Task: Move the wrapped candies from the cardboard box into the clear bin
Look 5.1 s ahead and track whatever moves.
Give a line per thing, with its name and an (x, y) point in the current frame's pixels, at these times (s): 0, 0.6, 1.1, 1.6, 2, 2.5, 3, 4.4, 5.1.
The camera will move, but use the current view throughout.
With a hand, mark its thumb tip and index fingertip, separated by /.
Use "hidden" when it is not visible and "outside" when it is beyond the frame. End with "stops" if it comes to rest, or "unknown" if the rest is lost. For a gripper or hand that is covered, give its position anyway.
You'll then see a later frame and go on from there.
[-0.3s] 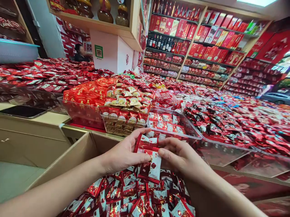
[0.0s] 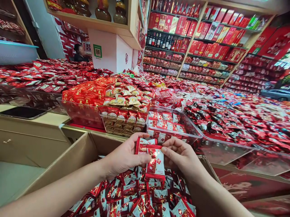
red and white wrapped candy: (155, 163) (159, 158) (166, 112) (153, 119) (153, 119) (155, 117) hidden hidden hidden
red and white wrapped candy: (145, 146) (145, 154) (134, 139) (134, 140) (134, 141) (134, 142) (134, 140) (143, 146) (146, 140)
left hand: (152, 159)/(151, 137) (152, 152)/(150, 145) (136, 135)/(135, 136) (137, 135)/(136, 136) (137, 137)/(136, 136) (136, 140)/(136, 137) (136, 138)/(136, 137) (140, 141)/(143, 141) (149, 151)/(147, 129)
right hand: (163, 147)/(164, 147) (164, 164)/(155, 151) (169, 111)/(169, 109) (153, 120)/(154, 118) (156, 116)/(155, 116) (158, 118)/(156, 113) (165, 101)/(164, 99) (151, 147)/(147, 149) (160, 141)/(159, 137)

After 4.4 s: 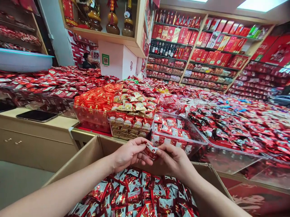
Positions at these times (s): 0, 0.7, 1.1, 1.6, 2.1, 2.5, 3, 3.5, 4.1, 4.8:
red and white wrapped candy: (151, 151) (155, 145) (157, 146) hidden hidden hidden hidden hidden hidden hidden
red and white wrapped candy: hidden hidden hidden hidden hidden hidden hidden (155, 167) (164, 159) (160, 156)
left hand: (148, 145)/(151, 145) (158, 155)/(155, 134) (161, 155)/(158, 136) (139, 144)/(143, 144) (139, 145)/(140, 146) (139, 146)/(139, 146) (141, 147)/(142, 148) (151, 150)/(153, 145) (163, 163)/(164, 154) (160, 155)/(156, 145)
right hand: (159, 152)/(155, 154) (168, 146)/(166, 142) (161, 156)/(158, 143) (168, 117)/(167, 115) (172, 122)/(166, 122) (172, 113)/(167, 111) (163, 210)/(155, 187) (153, 173)/(152, 168) (168, 150)/(164, 159) (163, 171)/(159, 156)

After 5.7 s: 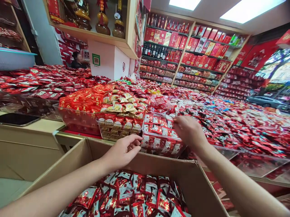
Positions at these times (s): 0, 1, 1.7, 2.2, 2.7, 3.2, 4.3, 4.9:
red and white wrapped candy: hidden hidden hidden (147, 157) (146, 154) (165, 113) (162, 123) hidden
left hand: (140, 148)/(143, 142) (132, 149)/(136, 149) (133, 151)/(138, 151) (150, 165)/(150, 147) (141, 151)/(141, 137) (134, 140)/(136, 137) (133, 145)/(136, 144) (133, 145)/(136, 145)

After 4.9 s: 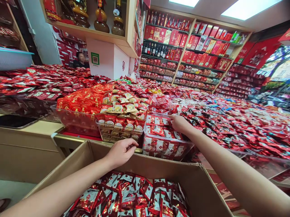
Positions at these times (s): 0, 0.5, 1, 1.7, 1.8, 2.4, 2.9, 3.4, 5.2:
red and white wrapped candy: hidden hidden hidden (150, 167) (151, 166) (150, 164) (157, 156) (154, 118) hidden
left hand: (135, 147)/(138, 147) (136, 149)/(139, 148) (137, 149)/(141, 149) (152, 171)/(155, 168) (152, 168)/(155, 168) (153, 168)/(151, 156) (146, 153)/(147, 152) (130, 147)/(134, 147) (135, 147)/(138, 147)
right hand: (176, 121)/(168, 117) (149, 190)/(149, 186) outside/(146, 216) (158, 161)/(154, 165) (159, 159)/(154, 163) (158, 166)/(157, 152) (165, 157)/(163, 152) (155, 120)/(153, 118) (140, 199)/(136, 200)

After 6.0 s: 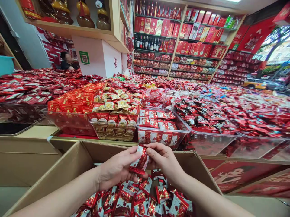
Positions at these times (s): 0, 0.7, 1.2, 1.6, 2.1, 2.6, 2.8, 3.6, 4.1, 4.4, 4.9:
red and white wrapped candy: (140, 160) (153, 165) (153, 109) (156, 111) (153, 115) (152, 117) (152, 117) hidden hidden hidden hidden
red and white wrapped candy: hidden hidden hidden hidden hidden hidden hidden hidden hidden (125, 158) (133, 148)
left hand: (143, 154)/(149, 151) (141, 156)/(144, 142) (124, 143)/(124, 146) (124, 143)/(124, 146) (124, 143)/(123, 146) (124, 143)/(124, 146) (124, 143)/(124, 146) (126, 143)/(126, 144) (127, 145)/(127, 146) (128, 139)/(131, 140) (136, 156)/(141, 141)
right hand: (148, 150)/(146, 148) (150, 145)/(148, 144) (154, 110)/(152, 108) (156, 110)/(153, 109) (155, 113)/(152, 114) (154, 114)/(151, 115) (153, 113)/(151, 115) (152, 118)/(152, 119) (134, 178)/(132, 178) (133, 160)/(132, 164) (143, 157)/(139, 152)

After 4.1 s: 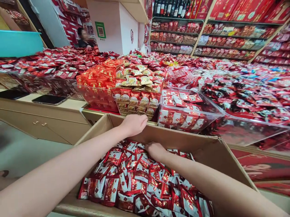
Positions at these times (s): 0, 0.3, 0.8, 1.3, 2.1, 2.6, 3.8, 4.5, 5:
red and white wrapped candy: hidden (146, 131) (157, 121) (160, 132) (166, 96) (166, 99) hidden hidden hidden
red and white wrapped candy: hidden hidden hidden hidden hidden hidden (157, 129) (185, 98) (165, 91)
left hand: (146, 120)/(145, 122) (149, 114)/(151, 115) (160, 129)/(165, 116) (159, 138)/(169, 107) (143, 120)/(148, 120) (143, 119)/(147, 120) (155, 119)/(159, 119) (145, 117)/(152, 111) (141, 121)/(144, 121)
right hand: (149, 149)/(147, 149) (154, 133)/(152, 136) (167, 130)/(162, 125) (162, 138)/(158, 129) (169, 99)/(170, 98) (169, 101)/(169, 104) (164, 126)/(166, 130) (191, 102)/(194, 94) (168, 93)/(165, 91)

